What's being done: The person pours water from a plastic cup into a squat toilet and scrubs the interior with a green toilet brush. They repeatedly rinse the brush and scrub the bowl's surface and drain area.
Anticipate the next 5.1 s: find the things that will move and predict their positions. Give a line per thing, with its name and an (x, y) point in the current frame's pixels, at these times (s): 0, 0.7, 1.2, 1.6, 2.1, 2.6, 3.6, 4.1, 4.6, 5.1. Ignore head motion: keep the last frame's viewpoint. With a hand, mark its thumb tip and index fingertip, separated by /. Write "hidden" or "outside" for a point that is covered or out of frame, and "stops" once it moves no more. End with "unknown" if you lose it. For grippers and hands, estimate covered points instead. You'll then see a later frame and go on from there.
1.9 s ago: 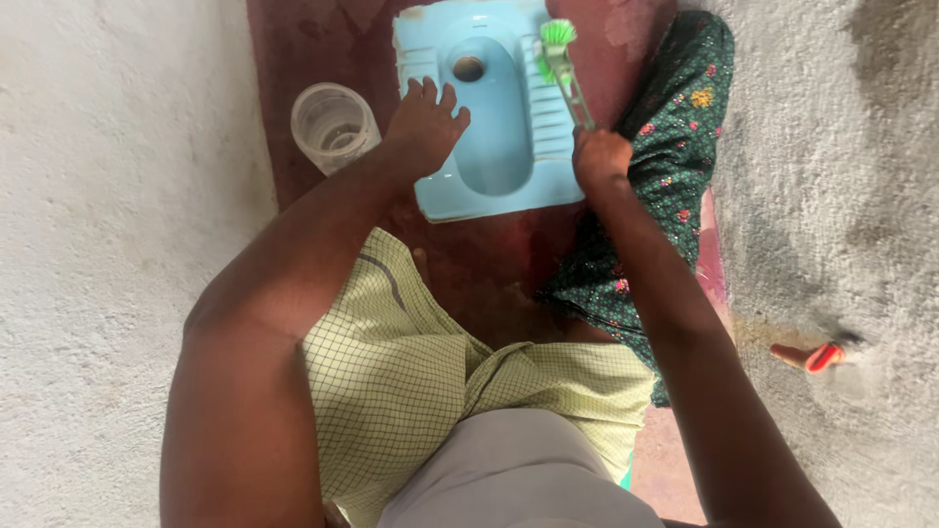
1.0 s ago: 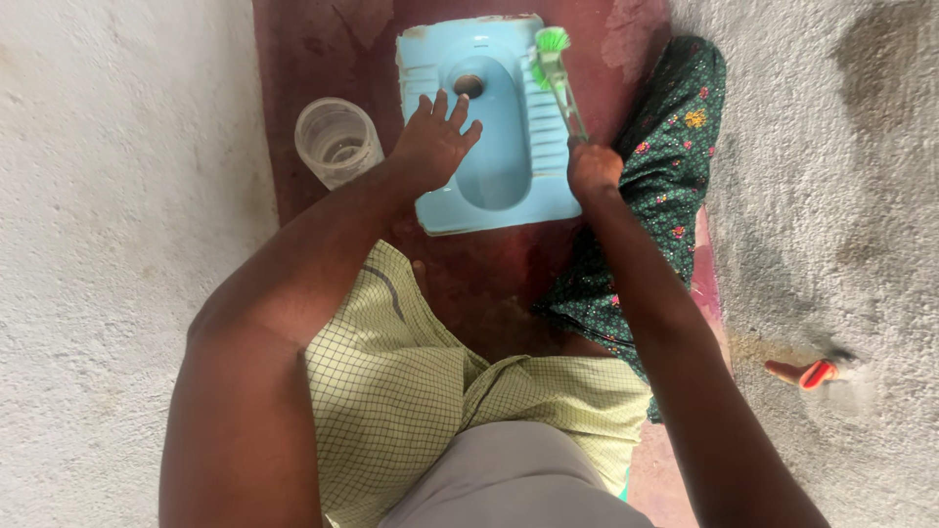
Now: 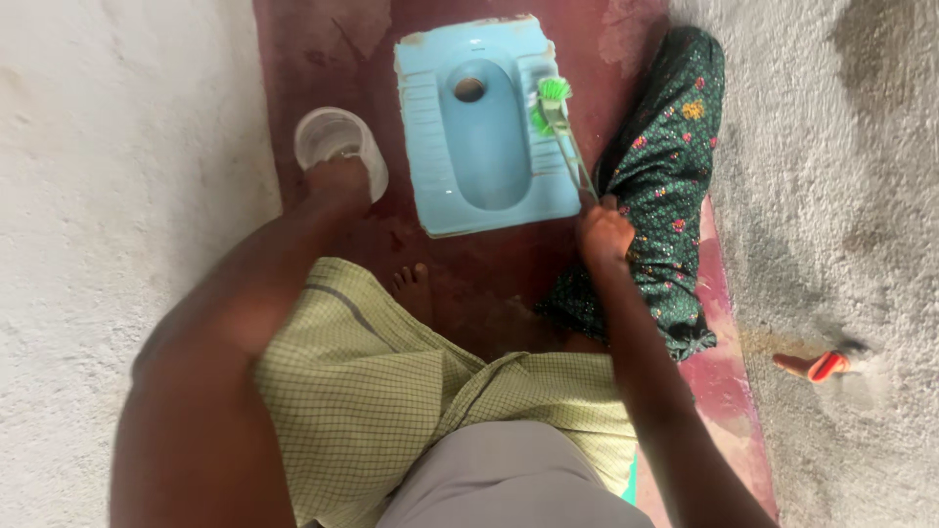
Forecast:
green toilet brush: (565, 138) (556, 145) (555, 144) (553, 144) (552, 145) (558, 157) (552, 156) (531, 159) (498, 200) (504, 169)
clear plastic cup: (340, 151) (340, 158) (377, 222) (361, 173) (365, 133) (425, 194) (353, 97) (337, 150) stops
left hand: (359, 197)/(352, 170) (354, 149)/(347, 160) (414, 173)/(389, 172) (406, 122)/(386, 108) (398, 94)/(367, 95) (476, 178)/(457, 162) (364, 111)/(340, 104) (364, 154)/(343, 152) (428, 176)/(426, 163) (450, 192)/(456, 177)
right hand: (583, 200)/(591, 208) (568, 229)/(570, 209) (569, 228)/(571, 209) (565, 229)/(569, 210) (567, 230)/(570, 210) (571, 243)/(576, 224) (563, 245)/(567, 224) (552, 243)/(553, 223) (536, 269)/(527, 251) (530, 223)/(528, 221)

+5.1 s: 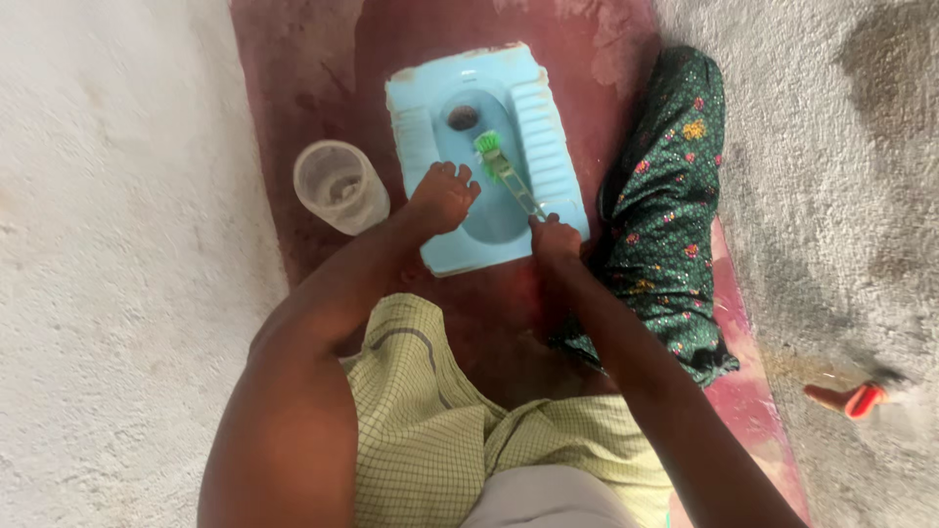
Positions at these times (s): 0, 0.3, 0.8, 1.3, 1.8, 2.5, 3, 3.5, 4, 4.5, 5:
green toilet brush: (508, 173) (485, 213) (495, 225) (437, 146) (463, 221) (441, 107) (501, 94) (484, 92) (532, 86) (535, 82) (551, 158)
left hand: (459, 210)/(464, 193) (456, 198)/(462, 190) (435, 218)/(438, 217) (446, 206)/(457, 182) (444, 204)/(456, 182) (441, 197)/(451, 168) (440, 199)/(456, 169) (436, 200)/(450, 174) (437, 192)/(437, 200) stops
right hand: (538, 228)/(535, 225) (514, 282)/(505, 266) (542, 312)/(538, 288) (476, 223)/(469, 210) (502, 296)/(490, 265) (487, 179)/(478, 163) (529, 165)/(529, 145) (515, 164)/(509, 149) (556, 164)/(563, 143) (559, 157)/(560, 147) (568, 254)/(569, 229)

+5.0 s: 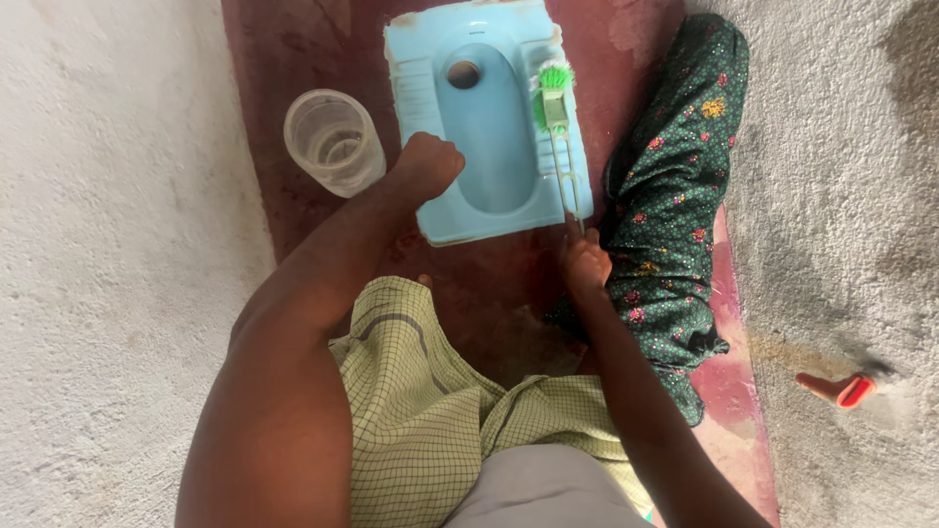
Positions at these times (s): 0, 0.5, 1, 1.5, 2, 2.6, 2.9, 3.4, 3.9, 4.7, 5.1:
green toilet brush: (559, 136) (568, 72) (563, 157) (564, 88) (565, 170) (574, 141) (579, 163) (577, 175) (569, 146) (555, 130) (547, 110)
left hand: (436, 165)/(438, 173) (434, 167)/(434, 175) (445, 163)/(473, 140) (443, 156)/(473, 128) (444, 164)/(472, 138) (464, 130)/(490, 104) (540, 146)/(548, 127) (547, 217)/(548, 183) (583, 237)/(569, 212) (556, 211)/(542, 194) (551, 188)/(541, 183)
right hand: (566, 238)/(570, 212) (587, 166)/(582, 144) (574, 261)/(577, 232) (577, 188)/(576, 164) (578, 274)/(580, 245) (576, 242)/(580, 214) (576, 256)/(582, 229) (576, 271)/(587, 242) (566, 242)/(563, 228) (546, 245)/(540, 227) (554, 230)/(544, 218)

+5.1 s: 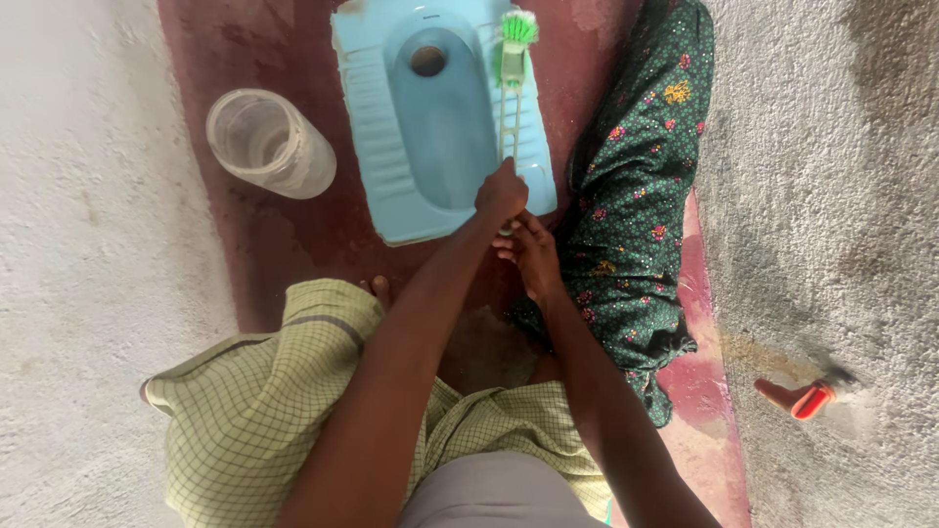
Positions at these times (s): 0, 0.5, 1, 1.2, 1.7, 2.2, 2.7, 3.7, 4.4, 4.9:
green toilet brush: (512, 88) (502, 108) (486, 71) (474, 98) (446, 139) (446, 117) (421, 124) (459, 157) (441, 112) (454, 99)
left hand: (519, 175)/(511, 169) (512, 211)/(499, 185) (492, 166)/(482, 143) (487, 201)/(476, 180) (471, 215)/(458, 198) (453, 195)/(451, 180) (450, 200)/(436, 187) (477, 227)/(483, 236) (452, 186)/(445, 180) (469, 171)/(461, 155)
right hand: (515, 224)/(507, 210) (514, 234)/(503, 232) (500, 223)/(505, 189) (502, 223)/(494, 192) (494, 233)/(486, 205) (487, 231)/(483, 199) (484, 232)/(478, 199) (485, 229)/(481, 199) stops

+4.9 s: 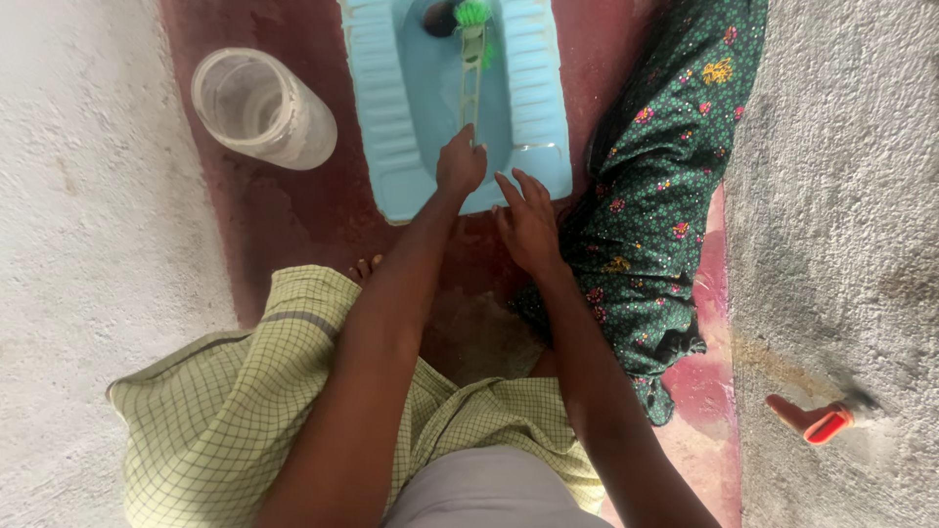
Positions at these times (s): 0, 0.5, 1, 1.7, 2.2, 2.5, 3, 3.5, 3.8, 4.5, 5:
green toilet brush: (471, 65) (438, 91) (452, 41) (439, 44) (433, 31) (470, 24) (388, 22) (380, 24) (451, 17) (401, 15) (446, 19)
left hand: (482, 146)/(474, 128) (463, 182)/(450, 165) (465, 128)/(459, 111) (451, 129)/(440, 110) (461, 122)/(445, 102) (465, 105)/(459, 79) (406, 103)/(394, 76) (414, 111)/(399, 89) (450, 92)/(450, 68) (427, 90)/(410, 64) (449, 103)/(441, 69)

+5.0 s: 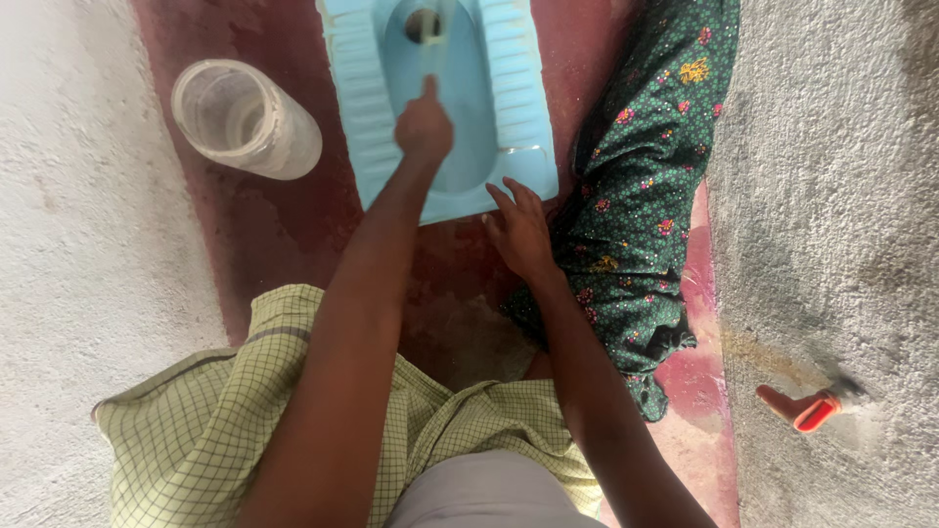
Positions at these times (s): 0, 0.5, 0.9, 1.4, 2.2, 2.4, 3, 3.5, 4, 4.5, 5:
green toilet brush: (431, 26) (378, 32) (462, 28) (385, 36) (440, 53) (427, 52) (458, 49) (373, 31) (413, 33) (436, 30) (520, 61)
left hand: (437, 109)/(428, 76) (427, 128)/(396, 86) (452, 124)/(447, 81) (420, 136)/(399, 99) (453, 154)/(443, 122) (445, 149)/(432, 119) (458, 164)/(452, 127) (399, 129)/(382, 91) (426, 133)/(413, 94) (442, 118)/(438, 77) (514, 179)/(506, 147)
right hand: (486, 219)/(491, 185) (482, 218)/(487, 185) (483, 220)/(487, 186) (483, 220)/(486, 186) (482, 218)/(485, 185) (483, 217)/(486, 185) (491, 213)/(492, 185) (489, 216)/(492, 186) (488, 219)/(490, 188) (492, 217)/(492, 189) (527, 190)/(531, 170)

